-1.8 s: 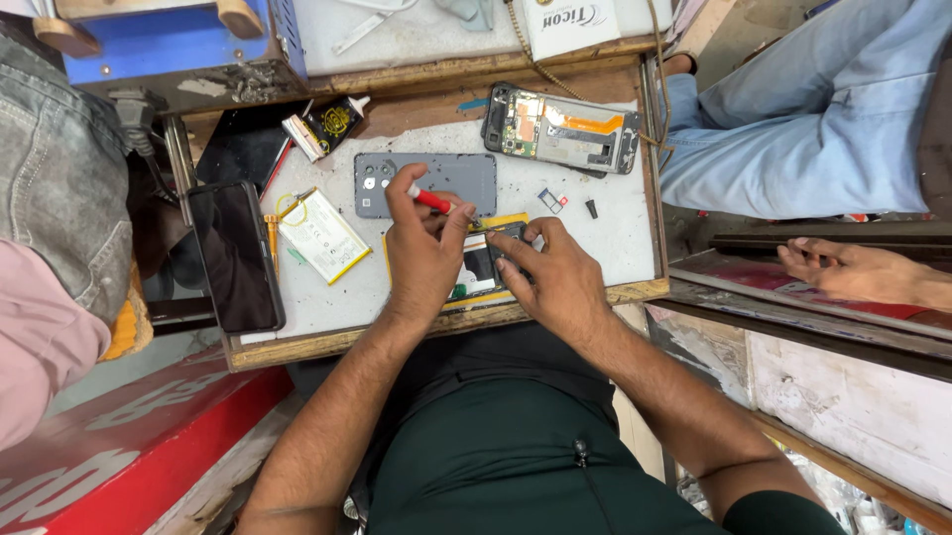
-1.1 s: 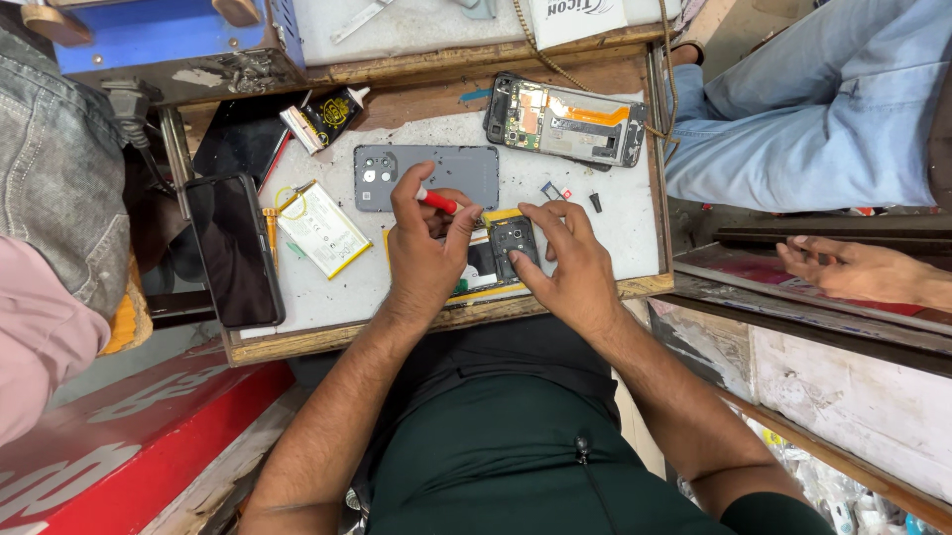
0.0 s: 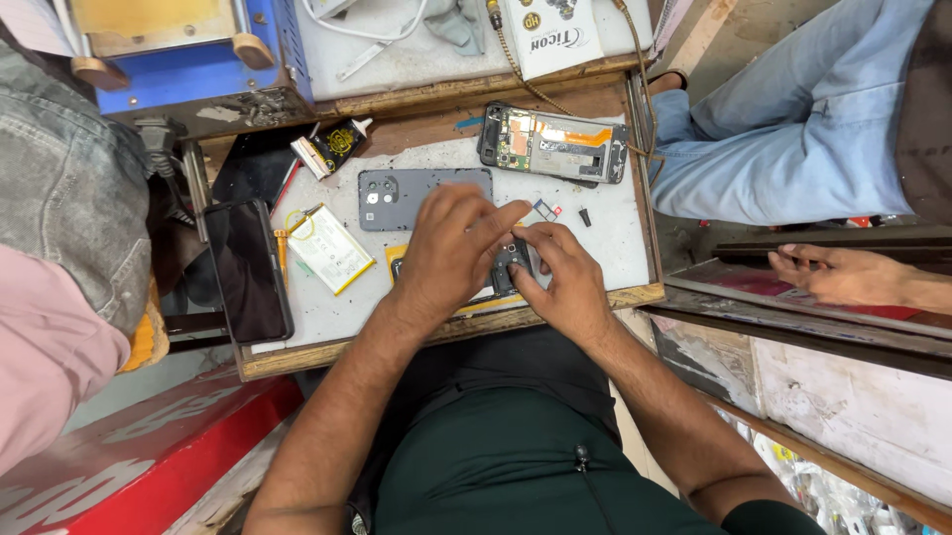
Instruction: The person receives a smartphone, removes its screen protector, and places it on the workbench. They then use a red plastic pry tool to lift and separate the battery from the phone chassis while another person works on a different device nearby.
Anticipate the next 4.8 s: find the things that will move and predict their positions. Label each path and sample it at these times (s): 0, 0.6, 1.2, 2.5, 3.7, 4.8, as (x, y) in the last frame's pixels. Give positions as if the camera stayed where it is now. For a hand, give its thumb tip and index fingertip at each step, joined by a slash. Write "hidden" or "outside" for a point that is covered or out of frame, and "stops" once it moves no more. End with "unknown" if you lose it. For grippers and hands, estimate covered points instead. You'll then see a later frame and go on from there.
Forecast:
left hand: (501, 245)/(530, 210) (501, 239)/(523, 205) (503, 228)/(528, 195) (376, 286)/(366, 268) (385, 279)/(378, 268) (381, 296)/(372, 283)
right hand: (516, 273)/(522, 231) (509, 272)/(516, 229) (505, 268)/(511, 222) (531, 117)/(537, 123) outside outside

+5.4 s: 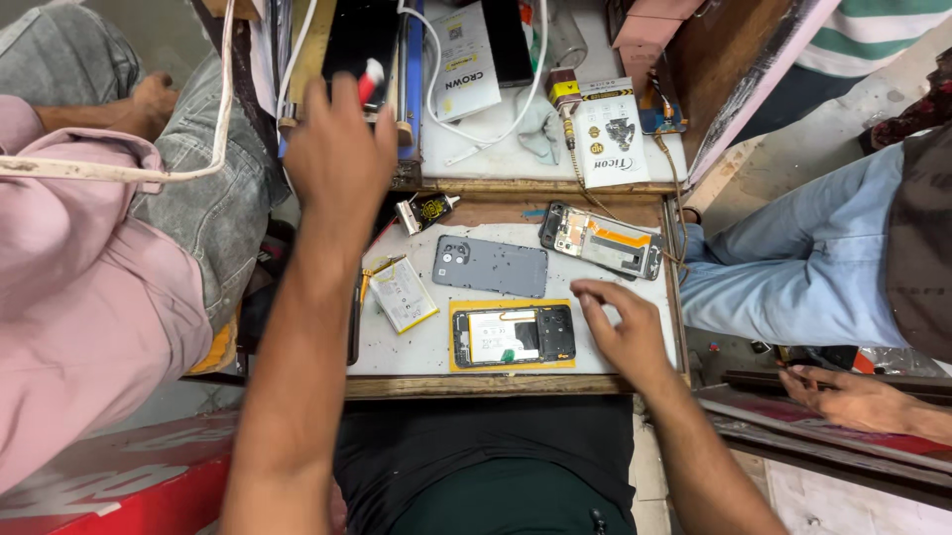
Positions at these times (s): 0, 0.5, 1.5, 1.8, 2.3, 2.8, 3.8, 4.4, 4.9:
red precision screwdriver: (367, 86) (356, 38) (473, 262) (471, 278) (501, 310) (517, 320) hidden hidden (526, 319)
black smartphone: (361, 37) (350, 13) (351, 103) stops
left hand: (391, 118)/(348, 93) (387, 63)/(337, 39) (490, 271)/(468, 230) (494, 292)/(464, 249) (521, 326)/(496, 283) (532, 331)/(518, 293) (555, 353)/(584, 331) (546, 348)/(577, 323) (535, 329)/(532, 292)
right hand: (583, 298)/(575, 282) (587, 326)/(582, 310) (550, 376)/(561, 306) (547, 376)/(557, 309) (547, 377)/(555, 312) (550, 379)/(557, 340) (557, 375)/(570, 340) (557, 375)/(565, 335) (556, 373)/(562, 333)

